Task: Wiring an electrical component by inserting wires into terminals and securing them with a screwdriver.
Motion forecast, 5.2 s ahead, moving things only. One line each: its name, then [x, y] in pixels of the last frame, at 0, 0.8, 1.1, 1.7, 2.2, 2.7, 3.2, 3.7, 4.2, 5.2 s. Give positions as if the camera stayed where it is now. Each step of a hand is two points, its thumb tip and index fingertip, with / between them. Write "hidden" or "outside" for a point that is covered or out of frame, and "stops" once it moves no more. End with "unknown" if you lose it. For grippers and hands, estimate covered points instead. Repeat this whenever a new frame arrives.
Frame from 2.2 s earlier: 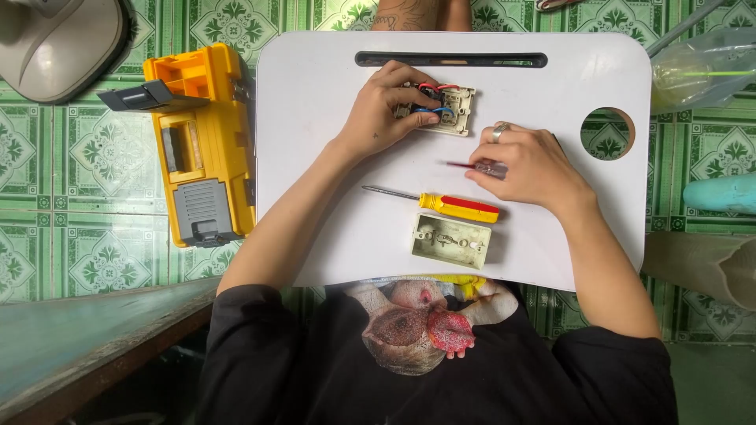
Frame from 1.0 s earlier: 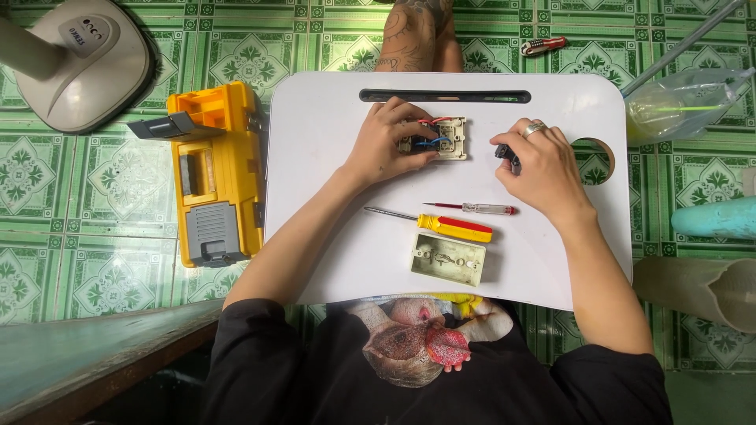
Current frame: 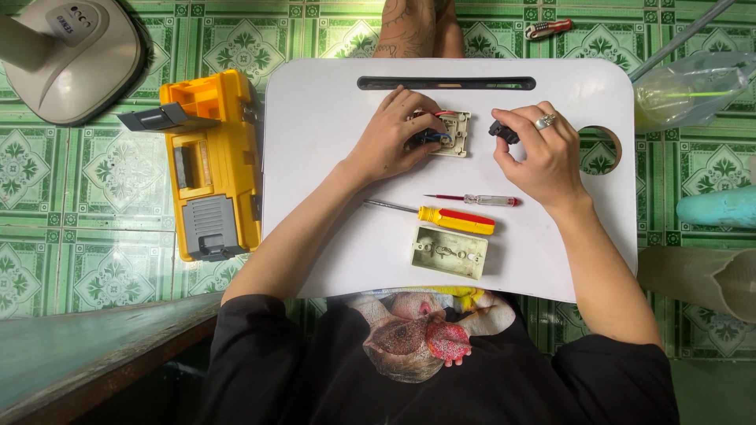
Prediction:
cream socket plate with red and blue wires: [435, 133] [448, 130] [449, 130] [450, 149] [449, 146] [452, 147] [453, 135] [448, 154] [444, 154] [442, 149]
small black switch module: [504, 132] [475, 145] [468, 136] [468, 159] [465, 150] [470, 151] [469, 141] [461, 153] [457, 149] [454, 142]
left hand: [441, 146]/[439, 132] [463, 160]/[463, 156] [461, 162]/[454, 163] [462, 191]/[468, 174] [461, 184]/[467, 169] [461, 182]/[468, 174] [463, 173]/[465, 163] [456, 171]/[469, 132] [454, 170]/[466, 132] [458, 162]/[451, 153]
right hand: [505, 132]/[492, 112] [465, 145]/[484, 113] [465, 148]/[498, 120] [459, 165]/[505, 132] [465, 154]/[505, 120] [478, 142]/[509, 122] [473, 145]/[486, 108] [465, 158]/[476, 132] [465, 158]/[472, 142] [467, 174]/[467, 151]

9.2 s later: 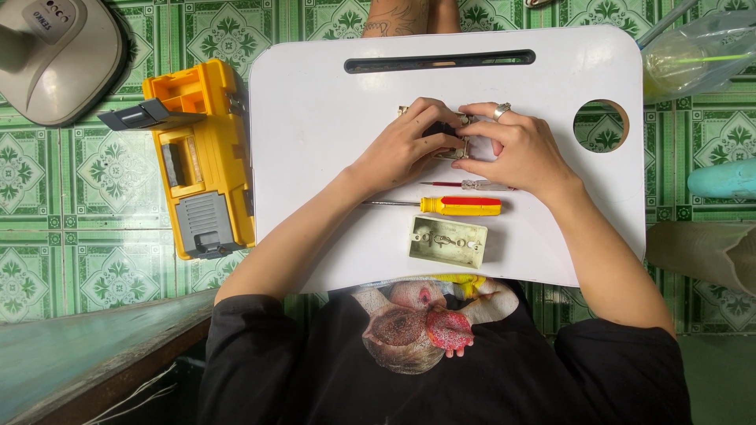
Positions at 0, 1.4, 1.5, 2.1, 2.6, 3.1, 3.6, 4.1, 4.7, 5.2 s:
left hand: [452, 145]/[458, 145] [447, 145]/[445, 143] [446, 147]/[443, 142] [450, 149]/[447, 143] [445, 153]/[443, 147] [443, 156]/[440, 150] [446, 156]/[442, 150] [448, 155]/[444, 148] [446, 152]/[446, 147] [457, 153]/[454, 149]

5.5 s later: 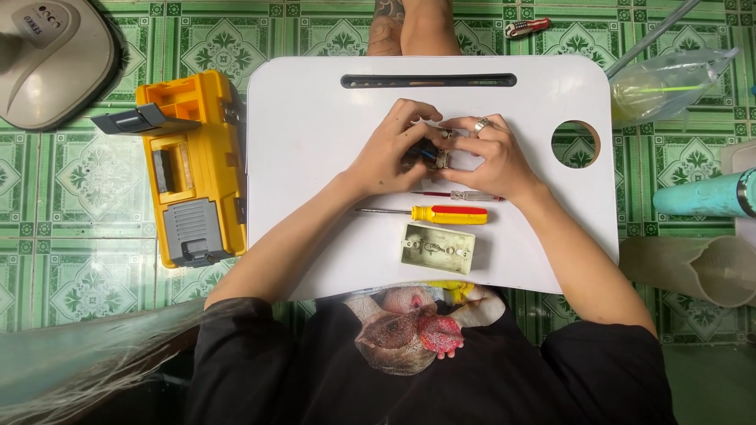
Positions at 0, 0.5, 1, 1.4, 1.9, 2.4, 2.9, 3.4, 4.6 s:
left hand: [425, 162]/[437, 146] [435, 153]/[438, 153] [435, 157]/[433, 160] [437, 165]/[432, 165] [435, 158]/[434, 156] [436, 163]/[432, 158] [436, 162]/[434, 158] [438, 161]/[432, 156] [439, 159]/[435, 149]

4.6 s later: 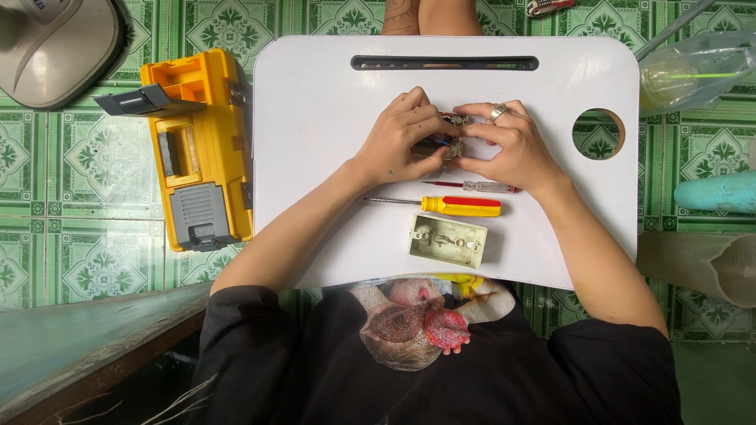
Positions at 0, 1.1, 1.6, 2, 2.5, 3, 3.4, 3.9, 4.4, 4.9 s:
left hand: [454, 147]/[451, 136] [454, 145]/[444, 144] [451, 151]/[432, 142] [446, 154]/[435, 145] [444, 150]/[442, 139] stops
right hand: [449, 160]/[461, 137] [445, 161]/[458, 138] [449, 146]/[462, 131] [456, 147]/[458, 131] [457, 150]/[457, 134] [448, 153]/[457, 131] [449, 155]/[457, 133] [455, 157]/[460, 134] [450, 156]/[462, 136] [456, 181]/[472, 174]

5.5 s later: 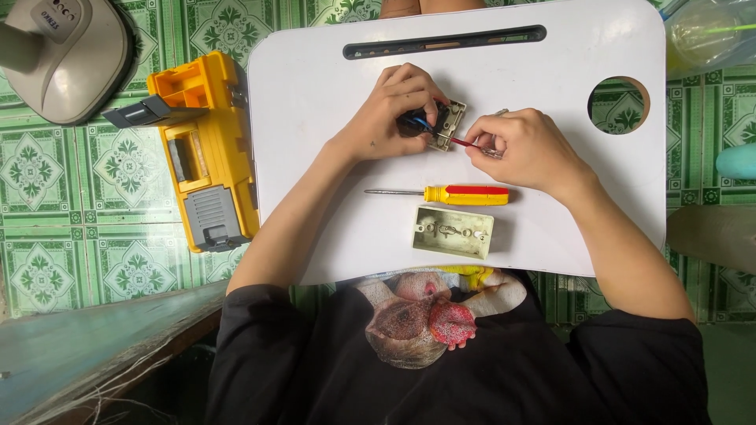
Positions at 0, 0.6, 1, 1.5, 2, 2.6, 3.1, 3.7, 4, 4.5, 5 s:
right hand: [475, 153]/[472, 144] [471, 150]/[468, 141] [468, 152]/[466, 143] [466, 147]/[468, 146] [464, 145]/[463, 149] [461, 144]/[465, 147] [455, 146]/[460, 140] [463, 139]/[461, 134] [462, 137]/[460, 132] [463, 139]/[460, 133] [470, 142]/[461, 134]

